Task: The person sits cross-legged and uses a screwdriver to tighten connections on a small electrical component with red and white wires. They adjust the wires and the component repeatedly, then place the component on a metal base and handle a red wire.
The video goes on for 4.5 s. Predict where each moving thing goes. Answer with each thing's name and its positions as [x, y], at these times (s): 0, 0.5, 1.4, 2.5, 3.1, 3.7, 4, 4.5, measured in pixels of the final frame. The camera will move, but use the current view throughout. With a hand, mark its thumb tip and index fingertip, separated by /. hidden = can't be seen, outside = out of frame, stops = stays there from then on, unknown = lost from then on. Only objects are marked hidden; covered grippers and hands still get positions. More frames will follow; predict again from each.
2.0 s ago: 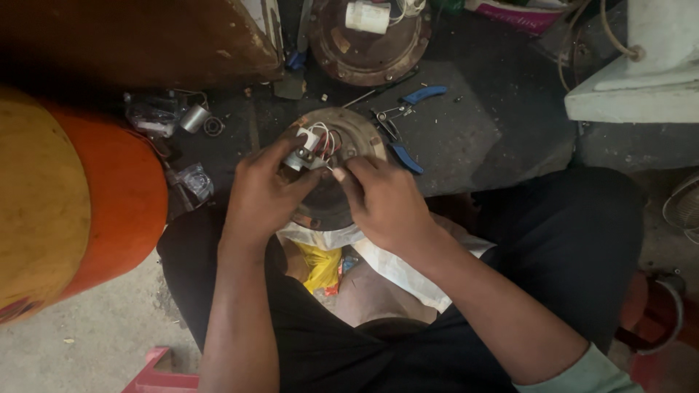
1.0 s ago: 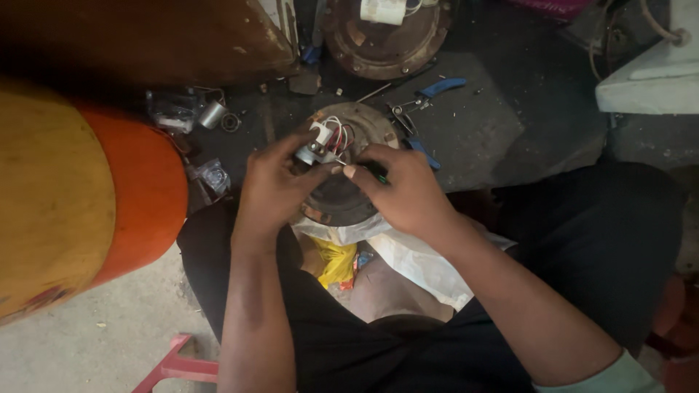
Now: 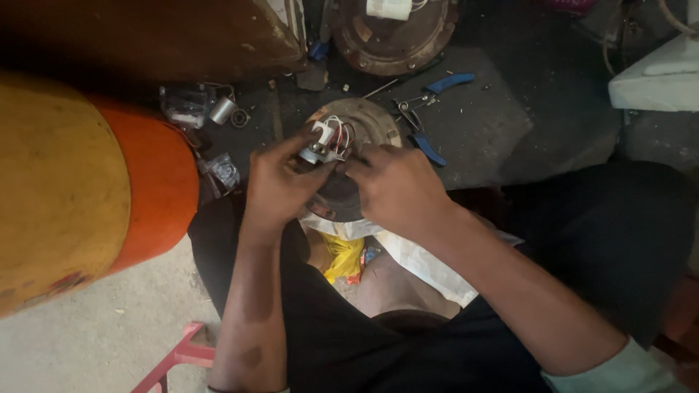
green-handled screwdriver: [355, 164] [383, 166] [368, 177] [361, 165] [355, 160] [366, 163] stops
right hand: [365, 188]/[346, 166] [367, 173]/[373, 159] [354, 161]/[354, 174] [351, 167]/[354, 162] [363, 177]/[346, 165] [350, 177]/[360, 153] [354, 173]/[358, 156] [352, 175]/[354, 156]

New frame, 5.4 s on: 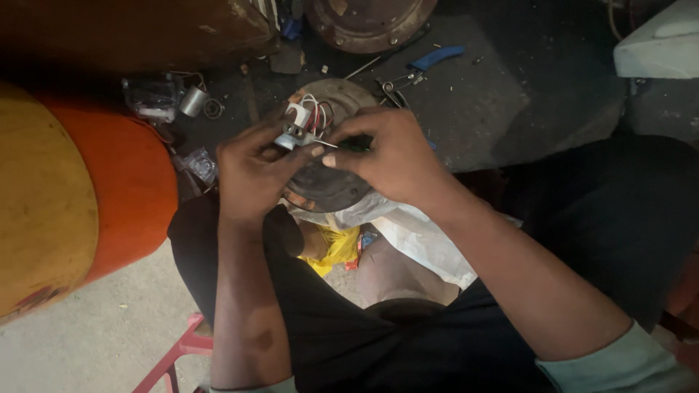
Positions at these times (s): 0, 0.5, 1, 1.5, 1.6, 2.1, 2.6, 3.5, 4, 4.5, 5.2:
left hand: [315, 150]/[298, 121] [316, 149]/[298, 116] [315, 151]/[295, 115] [317, 151]/[298, 127] [315, 154]/[297, 125] [317, 151]/[295, 116] [304, 133]/[293, 111] [305, 136]/[295, 112] [307, 135]/[297, 116] [311, 133]/[303, 111] [314, 131]/[305, 108]
right hand: [329, 162]/[331, 140] [330, 167]/[329, 140] [334, 150]/[331, 149] [336, 157]/[332, 148] [337, 159]/[333, 151] [345, 165]/[333, 147] [334, 162]/[330, 142] [333, 153]/[332, 140] [335, 148]/[337, 150] [340, 152]/[339, 150] [339, 164]/[340, 140]

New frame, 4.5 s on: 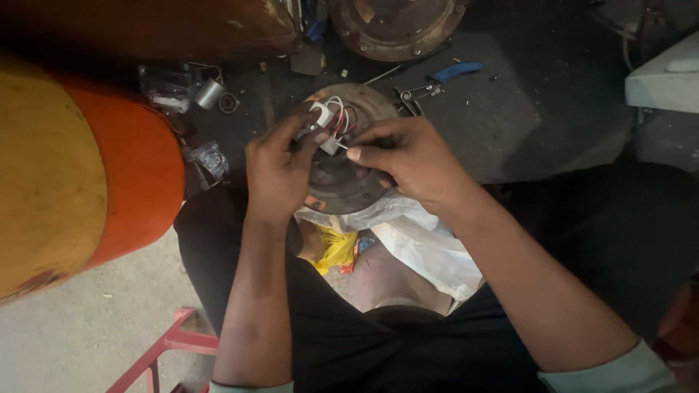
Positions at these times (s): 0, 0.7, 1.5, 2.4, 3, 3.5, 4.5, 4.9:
right hand: [352, 156]/[350, 153] [349, 168]/[352, 144] [357, 165]/[360, 145] [352, 162]/[356, 156] [354, 155]/[354, 162] [359, 163]/[359, 143] [353, 167]/[354, 147] [351, 164]/[351, 148]

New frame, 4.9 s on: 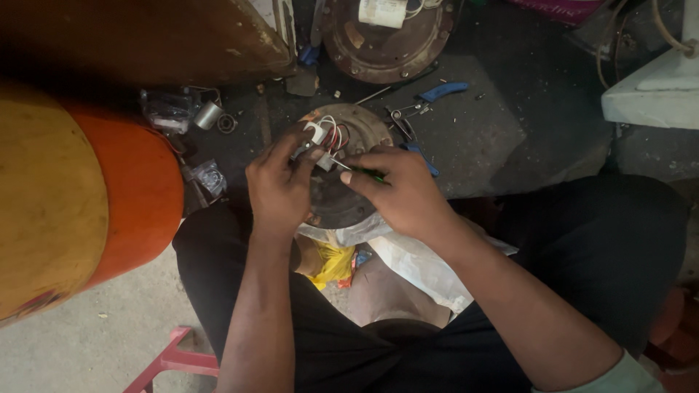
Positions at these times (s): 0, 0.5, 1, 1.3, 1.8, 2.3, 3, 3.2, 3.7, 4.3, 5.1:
green-handled screwdriver: [363, 172] [361, 170] [360, 166] [359, 168] [362, 167] [363, 168] [359, 173] [357, 170] [359, 168] [358, 171] [349, 166]
right hand: [345, 180]/[346, 164] [345, 179]/[343, 161] [344, 171]/[347, 174] [343, 173]/[343, 161] [346, 177]/[352, 160] [342, 175]/[349, 173] [345, 170]/[348, 176] [339, 171]/[343, 173] [343, 176]/[341, 161] [343, 180]/[348, 161] [359, 187]/[344, 169]

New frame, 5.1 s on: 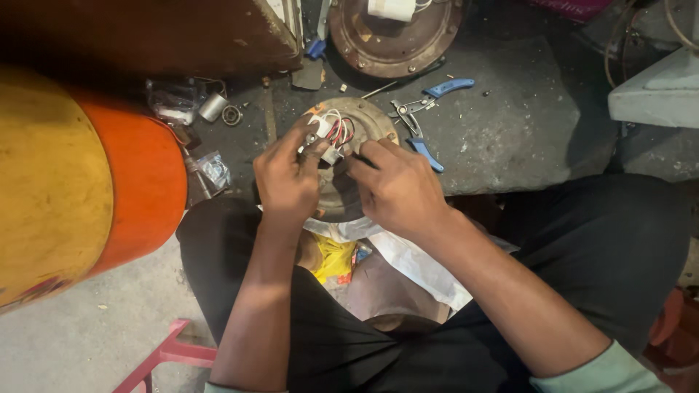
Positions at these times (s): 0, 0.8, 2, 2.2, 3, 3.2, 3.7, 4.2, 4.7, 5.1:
green-handled screwdriver: [354, 160] [367, 165] [369, 163] [368, 164] [357, 158] [362, 157] [360, 161] [361, 162] [365, 161] [366, 157]
right hand: [363, 182]/[349, 163] [351, 179]/[364, 156] [354, 165]/[355, 156] [354, 166]/[354, 157] [369, 173]/[366, 165] [365, 174]/[360, 154] [363, 175]/[353, 154] [353, 174]/[351, 153] [355, 169]/[357, 155] [354, 167]/[356, 156]

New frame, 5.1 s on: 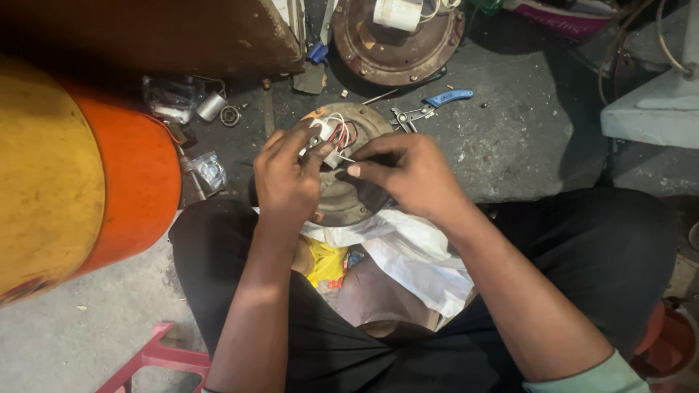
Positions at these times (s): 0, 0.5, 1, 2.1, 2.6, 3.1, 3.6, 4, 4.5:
green-handled screwdriver: [365, 163] [367, 164] [375, 164] [363, 169] [355, 166] [363, 164] [392, 145] [371, 141] [396, 124]
left hand: [328, 146]/[319, 126] [328, 147]/[319, 125] [327, 145]/[320, 124] [330, 149]/[323, 130] [328, 149]/[320, 130] [332, 150]/[325, 133] [336, 155]/[325, 135] [346, 169]/[330, 141] [349, 172]/[330, 139]
right hand: [353, 173]/[355, 161] [354, 174]/[361, 153] [358, 171]/[363, 155] [358, 166]/[359, 159] [365, 176]/[352, 166] [357, 170]/[365, 156] [362, 151]/[372, 132] [352, 149]/[362, 134] [371, 138]/[374, 132]

